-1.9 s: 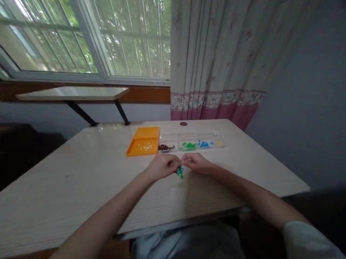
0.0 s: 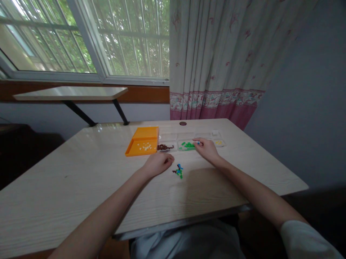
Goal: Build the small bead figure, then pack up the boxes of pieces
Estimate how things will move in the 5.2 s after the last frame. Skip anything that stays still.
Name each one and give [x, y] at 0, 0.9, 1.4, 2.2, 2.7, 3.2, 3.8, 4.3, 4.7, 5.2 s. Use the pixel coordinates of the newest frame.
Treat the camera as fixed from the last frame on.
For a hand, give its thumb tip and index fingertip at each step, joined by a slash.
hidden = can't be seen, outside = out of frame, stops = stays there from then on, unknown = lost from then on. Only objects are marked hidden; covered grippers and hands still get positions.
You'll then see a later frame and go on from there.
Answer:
small yellow bead: hidden [179, 159] [180, 159] [188, 150] [204, 137] [219, 138] hidden hidden hidden hidden
small brown bead: hidden hidden hidden hidden hidden hidden [178, 165] [180, 163] [175, 153] [170, 149]
left hand: [171, 161]/[173, 162] [178, 160]/[179, 161] [179, 159]/[179, 160] [176, 166]/[177, 165] [176, 167]/[178, 167] [175, 167]/[178, 168] [176, 166]/[178, 167] [180, 165]/[181, 165] [173, 154]/[174, 154] [169, 150]/[170, 149]
right hand: [195, 143]/[193, 141] [182, 160]/[182, 158] [182, 160]/[181, 159] [190, 151]/[188, 149] [206, 138]/[204, 137] [221, 138]/[220, 138] [188, 160]/[184, 159] [184, 163]/[182, 161] [184, 165]/[181, 165] [186, 167]/[183, 164]

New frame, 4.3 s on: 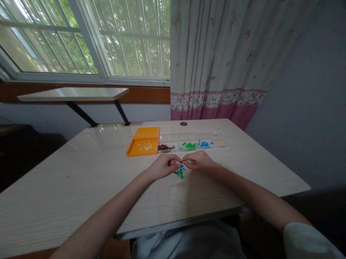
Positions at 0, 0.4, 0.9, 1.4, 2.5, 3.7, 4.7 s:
small brown bead: [181, 163] [176, 153] [170, 149] [162, 146] hidden hidden hidden
small blue bead: hidden hidden [184, 166] [184, 164] [183, 157] [206, 138] hidden
left hand: [181, 165]/[182, 165] [174, 155]/[175, 154] [170, 151]/[171, 149] [163, 146]/[161, 146] [178, 163]/[179, 161] [178, 164]/[179, 164] [180, 160]/[181, 160]
right hand: [184, 163]/[183, 162] [185, 165]/[182, 165] [186, 167]/[183, 165] [186, 165]/[185, 164] [185, 159]/[184, 156] [208, 138]/[206, 136] [185, 161]/[182, 160]

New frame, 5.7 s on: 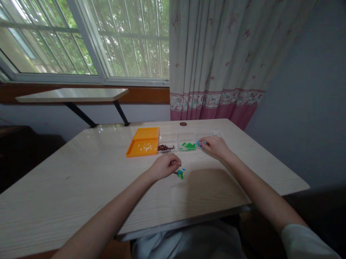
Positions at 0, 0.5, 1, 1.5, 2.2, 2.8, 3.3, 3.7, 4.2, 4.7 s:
small brown bead: [180, 165] [179, 157] [180, 160] [181, 158] [166, 148] [163, 145] hidden hidden hidden hidden
small blue bead: hidden hidden [184, 170] [184, 170] [183, 170] [184, 169] [182, 164] [182, 162] [181, 162] [188, 152]
left hand: [177, 165]/[180, 166] [178, 155]/[179, 157] [179, 158]/[180, 160] [180, 160]/[180, 158] [166, 148]/[165, 147] [163, 145]/[162, 143] [167, 148]/[168, 147] [178, 164]/[179, 163] [178, 163]/[179, 163] [174, 176]/[174, 174]
right hand: [201, 143]/[199, 142] [191, 152]/[189, 149] [183, 161]/[182, 159] [184, 159]/[183, 158] [185, 172]/[184, 170] [188, 169]/[184, 170] [185, 164]/[184, 164] [185, 163]/[183, 162] [183, 164]/[181, 161] [189, 153]/[188, 152]

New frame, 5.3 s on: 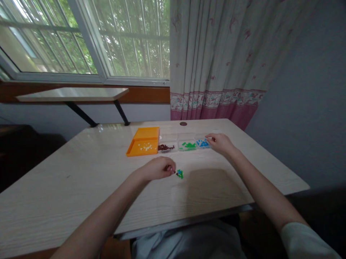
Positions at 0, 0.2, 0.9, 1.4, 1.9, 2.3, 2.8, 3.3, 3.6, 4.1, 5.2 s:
small brown bead: [175, 171] [177, 168] [180, 160] [186, 152] [178, 145] hidden hidden hidden hidden hidden hidden
small brown bead: hidden hidden hidden hidden hidden hidden hidden hidden [176, 170] [176, 170] [178, 161]
left hand: [170, 173]/[173, 174] [175, 168]/[176, 170] [178, 160]/[179, 161] [177, 174]/[174, 174] [173, 172]/[176, 173] [174, 172]/[175, 171] [173, 170]/[176, 171] [176, 170]/[176, 171] [176, 168]/[175, 169] [174, 169]/[175, 170] [174, 164]/[175, 164]
right hand: [208, 139]/[206, 137] [198, 145]/[195, 145] [183, 161]/[180, 159] [187, 156]/[185, 153] [180, 145]/[178, 144] [182, 151]/[180, 151] [184, 169]/[180, 169] [181, 168]/[179, 168] [182, 166]/[179, 165] [189, 151]/[187, 149] [181, 164]/[179, 160]

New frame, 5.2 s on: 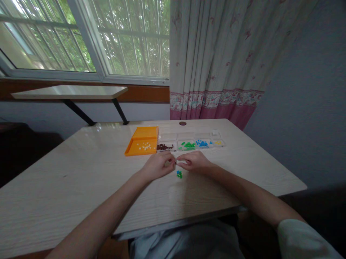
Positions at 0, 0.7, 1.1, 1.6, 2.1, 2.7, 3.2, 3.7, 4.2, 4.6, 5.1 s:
small brown bead: [176, 161] [177, 161] [166, 149] [164, 146] [161, 145] hidden hidden hidden hidden hidden hidden
small white bead: hidden hidden hidden hidden [181, 165] [178, 160] [172, 153] [172, 153] [149, 144] hidden hidden
left hand: [173, 164]/[174, 163] [174, 163]/[176, 161] [165, 150]/[166, 149] [162, 147]/[164, 146] [161, 145]/[162, 145] [177, 162]/[177, 160] [170, 156]/[171, 154] [171, 156]/[172, 153] [148, 144]/[148, 143] [151, 145]/[151, 145] [177, 161]/[177, 159]
right hand: [180, 164]/[178, 160] [179, 163]/[177, 160] [183, 172]/[184, 170] [185, 176]/[181, 173] [182, 167]/[181, 166] [179, 162]/[180, 161] [178, 170]/[180, 169] [179, 170]/[179, 170] [179, 166]/[180, 167] [178, 162]/[179, 163] [177, 158]/[179, 161]

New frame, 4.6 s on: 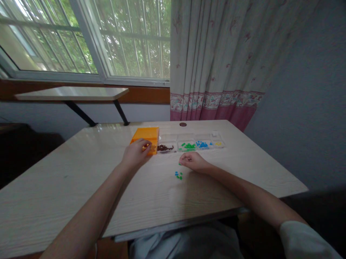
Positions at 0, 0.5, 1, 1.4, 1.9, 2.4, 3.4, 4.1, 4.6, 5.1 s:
small green bead: [180, 163] [179, 161] [177, 159] [177, 162] [186, 151] [188, 147] hidden hidden hidden hidden
small blue bead: hidden hidden hidden [177, 172] [177, 172] [177, 172] [179, 164] [186, 152] [191, 149] [202, 140]
left hand: [151, 146]/[151, 146] [177, 162]/[178, 160] [175, 162]/[176, 161] [175, 164]/[175, 162] [173, 167]/[175, 166] [176, 171]/[177, 171] [178, 167]/[179, 168] [181, 176]/[182, 174] [178, 180]/[182, 179] [177, 180]/[182, 179]
right hand: [179, 163]/[180, 164] [178, 159]/[179, 162] [179, 160]/[178, 159] [179, 164]/[177, 160] [187, 153]/[186, 150] [190, 149]/[189, 146] [184, 160]/[182, 160] [187, 153]/[186, 152] [191, 150]/[189, 148] [203, 141]/[203, 141]

